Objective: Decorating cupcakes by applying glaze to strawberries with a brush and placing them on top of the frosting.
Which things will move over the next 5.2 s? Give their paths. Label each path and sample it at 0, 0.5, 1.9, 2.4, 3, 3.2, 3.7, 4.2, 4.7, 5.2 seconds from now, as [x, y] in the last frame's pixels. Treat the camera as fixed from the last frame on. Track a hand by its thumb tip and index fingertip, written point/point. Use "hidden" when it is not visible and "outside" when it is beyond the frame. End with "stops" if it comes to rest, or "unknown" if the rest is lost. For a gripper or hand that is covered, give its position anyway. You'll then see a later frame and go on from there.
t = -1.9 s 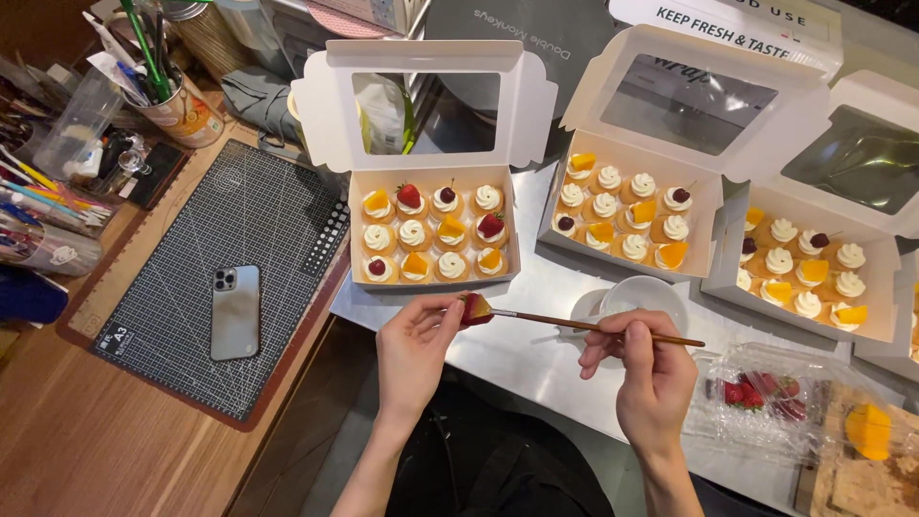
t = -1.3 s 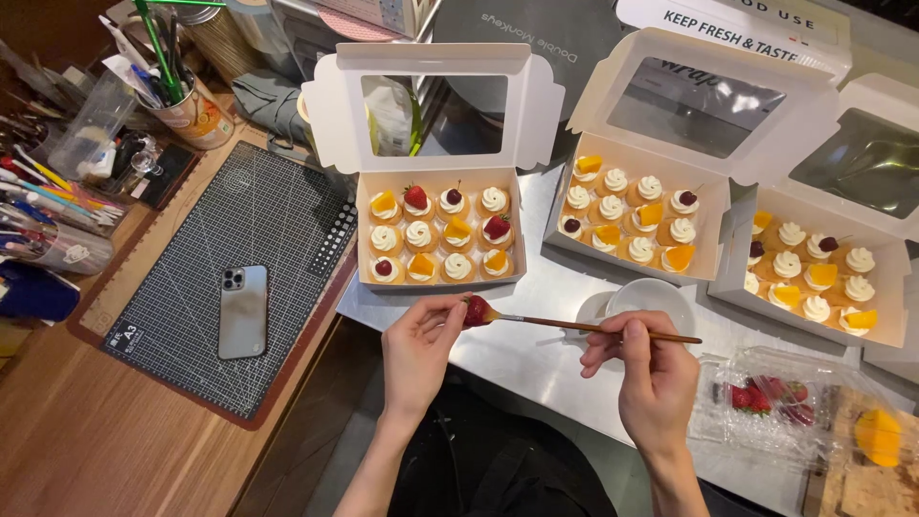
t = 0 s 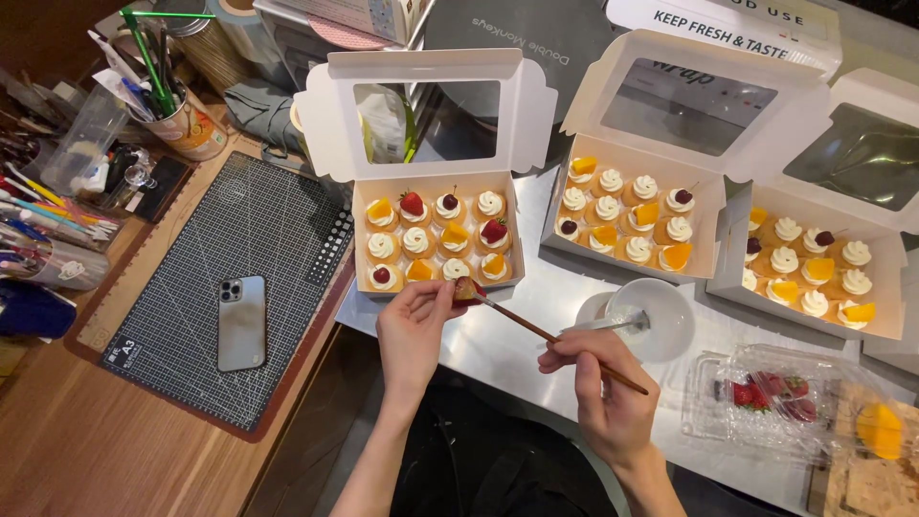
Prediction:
thin wooden-handled brush: [553, 339] [626, 317] [647, 329] [653, 328] [677, 326] [671, 326] [661, 328] [665, 331] [668, 334] [673, 339]
red strawberry: [465, 293] [442, 257] [454, 266] stops
dark red cherry: [381, 274] [381, 274] [381, 274] [381, 274] [381, 274] [381, 274] [381, 275] [381, 255] [379, 241] [381, 244]
left hand: [449, 287]/[451, 288] [434, 251]/[433, 255] [449, 257]/[445, 261] [450, 257]/[445, 261] [402, 240]/[401, 233] [371, 257]/[370, 249] [375, 273]/[375, 264] [373, 247]/[369, 246] [372, 235]/[366, 228] [373, 236]/[367, 231]
right hand: [587, 354]/[562, 346] [666, 330]/[640, 326] [691, 341]/[665, 337] [697, 336]/[671, 336] [723, 337]/[694, 335] [718, 334]/[690, 334] [707, 336]/[680, 338] [711, 340]/[683, 341] [716, 344]/[688, 344] [724, 350]/[694, 349]

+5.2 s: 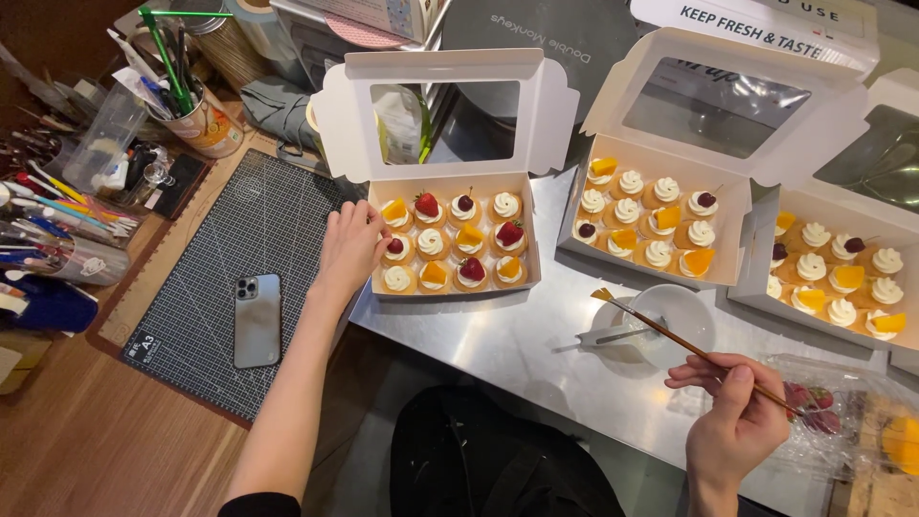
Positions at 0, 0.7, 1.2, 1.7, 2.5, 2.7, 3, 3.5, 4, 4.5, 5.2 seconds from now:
thin wooden-handled brush: [695, 352] [713, 380] [694, 364] [814, 406] outside outside outside [781, 299] [753, 287] [873, 340] [855, 322]
red strawberry: hidden hidden [782, 406] [817, 431] [877, 475] outside outside [797, 363] [769, 337] [725, 281] [708, 256]
left hand: [387, 238]/[381, 232] [571, 381]/[572, 381] [587, 355]/[586, 320] [724, 457]/[734, 460] [862, 474]/[852, 451] outside [917, 453]/[904, 412] [770, 361]/[771, 353] [730, 341]/[726, 332] [704, 274]/[699, 276] [690, 255]/[684, 253]
right hand: [749, 366]/[716, 363] [760, 391]/[723, 390] [713, 366]/[692, 367] [858, 428]/[821, 416] outside outside outside [901, 322]/[840, 319] [878, 297]/[818, 299] outside/[903, 358] outside/[867, 344]

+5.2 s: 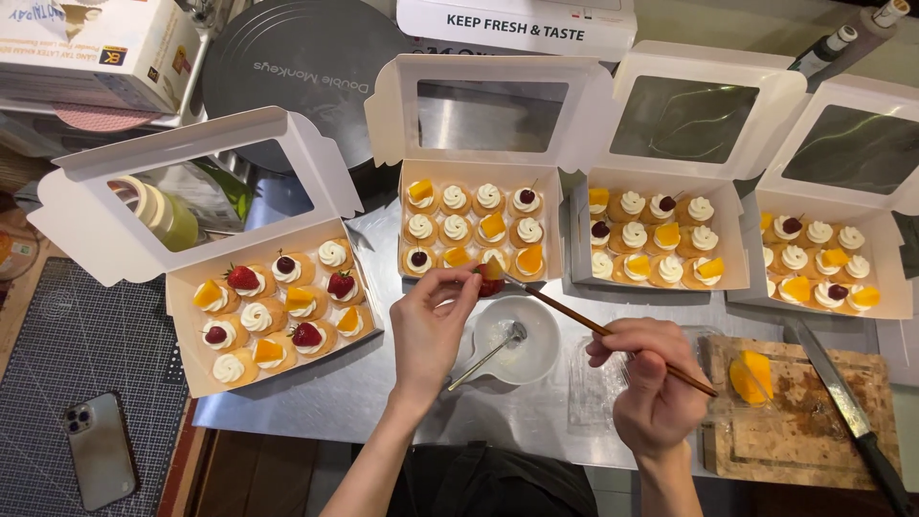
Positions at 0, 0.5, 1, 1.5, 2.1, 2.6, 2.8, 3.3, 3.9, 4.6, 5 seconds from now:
thin wooden-handled brush: [597, 329] [594, 335] [591, 330] [602, 320] [605, 306] [622, 300] [654, 292] [668, 297] [614, 318] [664, 383] outside
red strawberry: [487, 280] [475, 275] [469, 274] [470, 278] [476, 284] [479, 227] [493, 186] [489, 194] [492, 197] [500, 199] [500, 199]
left hand: [475, 281]/[472, 279] [461, 275]/[461, 274] [456, 274]/[456, 272] [453, 277]/[453, 274] [460, 282]/[458, 278] [465, 225]/[465, 223] [494, 177]/[486, 176] [497, 185]/[492, 183] [502, 185]/[494, 184] [511, 393]/[525, 401] [646, 412]/[694, 386]
right hand: [655, 355]/[615, 345] [639, 353]/[602, 345] [630, 349]/[596, 340] [643, 333]/[607, 329] [670, 313]/[629, 316] [684, 297]/[642, 307] [723, 296]/[675, 299] [736, 305]/[694, 307] [656, 320]/[626, 324] [732, 400]/[685, 395] outside

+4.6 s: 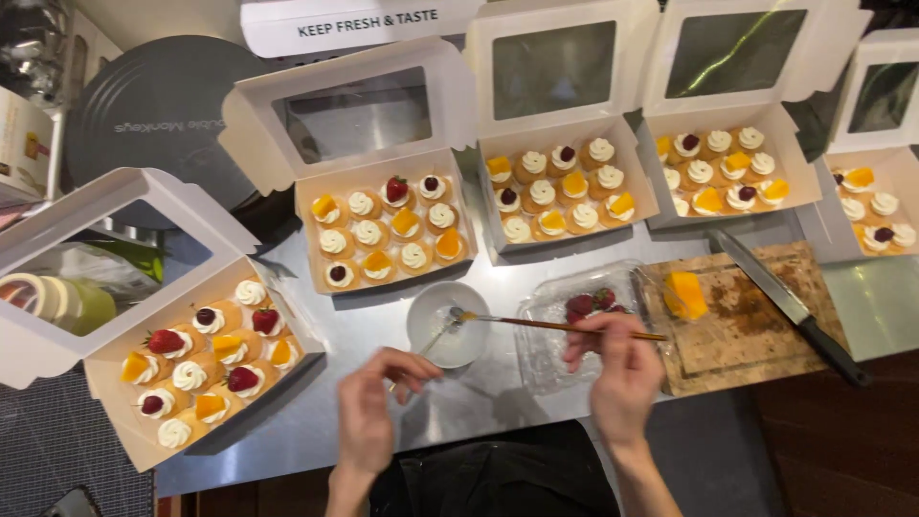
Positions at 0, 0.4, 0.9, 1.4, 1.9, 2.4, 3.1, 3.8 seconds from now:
thin wooden-handled brush: [563, 326] [878, 395] [896, 410] [764, 353] [524, 278] [525, 268] [534, 313] [485, 310]
red strawberry: hidden hidden hidden [661, 385] [529, 354] [473, 312] [418, 290] [403, 281]
left hand: [395, 380]/[428, 381] [586, 356]/[624, 318] [592, 305]/[603, 297] [671, 401]/[641, 380] [533, 381]/[515, 348] [450, 308]/[455, 306] [402, 291]/[406, 293] [383, 284]/[388, 284]
right hand: [621, 325]/[586, 331] outside/[910, 409] outside [868, 371]/[822, 371] [599, 280]/[567, 286] [608, 261]/[565, 272] [567, 322]/[543, 321] [516, 323]/[496, 320]

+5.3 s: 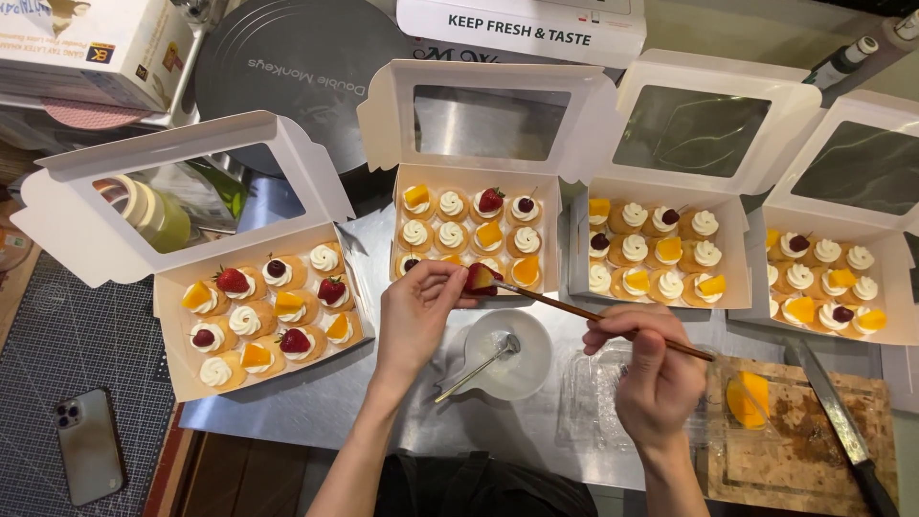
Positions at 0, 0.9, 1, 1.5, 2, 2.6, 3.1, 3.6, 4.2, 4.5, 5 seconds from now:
thin wooden-handled brush: [595, 317] [618, 286] [628, 288] [651, 313] [548, 381] [534, 388] [540, 396] outside outside [809, 443] [651, 426]
red strawberry: [481, 280] [451, 224] [447, 220] [448, 232] stops
red strawberry: [628, 388] [628, 388] [628, 388] [628, 388] [628, 388] [628, 388] [628, 388] [630, 396] [740, 500] outside [640, 470]
left hand: [464, 276]/[464, 274] [442, 217]/[442, 218] [443, 208]/[435, 214] [446, 216]/[435, 217] [437, 225]/[432, 232] [463, 409]/[466, 368] [466, 410]/[457, 355] [618, 434]/[651, 426] outside/[746, 490] outside [634, 474]/[637, 463]
right hand: [653, 334]/[611, 327] [665, 292]/[628, 293] [686, 297]/[648, 298] [708, 323]/[668, 324] [571, 390]/[554, 388] [547, 403]/[533, 395] [555, 408]/[543, 399] outside outside outside/[877, 474] [778, 439]/[712, 436]

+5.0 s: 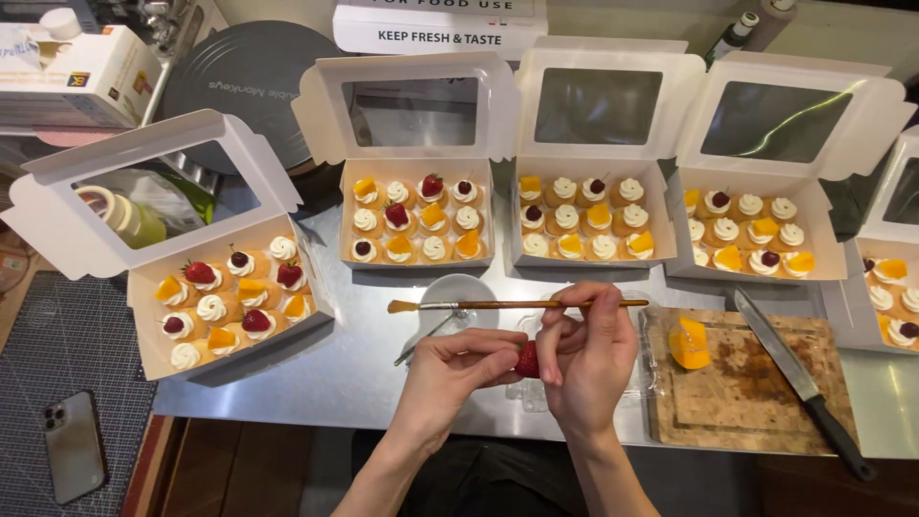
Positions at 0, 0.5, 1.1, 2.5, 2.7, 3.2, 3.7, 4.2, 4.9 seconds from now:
thin wooden-handled brush: [517, 304] [564, 328] [522, 305] [478, 293] [491, 289] [514, 267] [524, 246] [530, 239] [601, 262]
red strawberry: [527, 359] [448, 293] [439, 271] [431, 255] [424, 255] [423, 255] [427, 247] [433, 236] [433, 246]
left hand: [516, 357]/[521, 350] [425, 288]/[429, 285] [420, 261]/[425, 262] [409, 248]/[413, 250] [404, 249]/[409, 249] [407, 250]/[409, 247] [409, 239]/[411, 237] [414, 222]/[417, 223] [438, 233]/[437, 233]
right hand: [614, 296]/[568, 306] [625, 339]/[589, 343] [567, 317]/[542, 320] [506, 311]/[488, 308] [518, 301]/[500, 302] [550, 262]/[524, 274] [577, 235]/[542, 251] [581, 227]/[548, 241] [655, 261]/[622, 267]

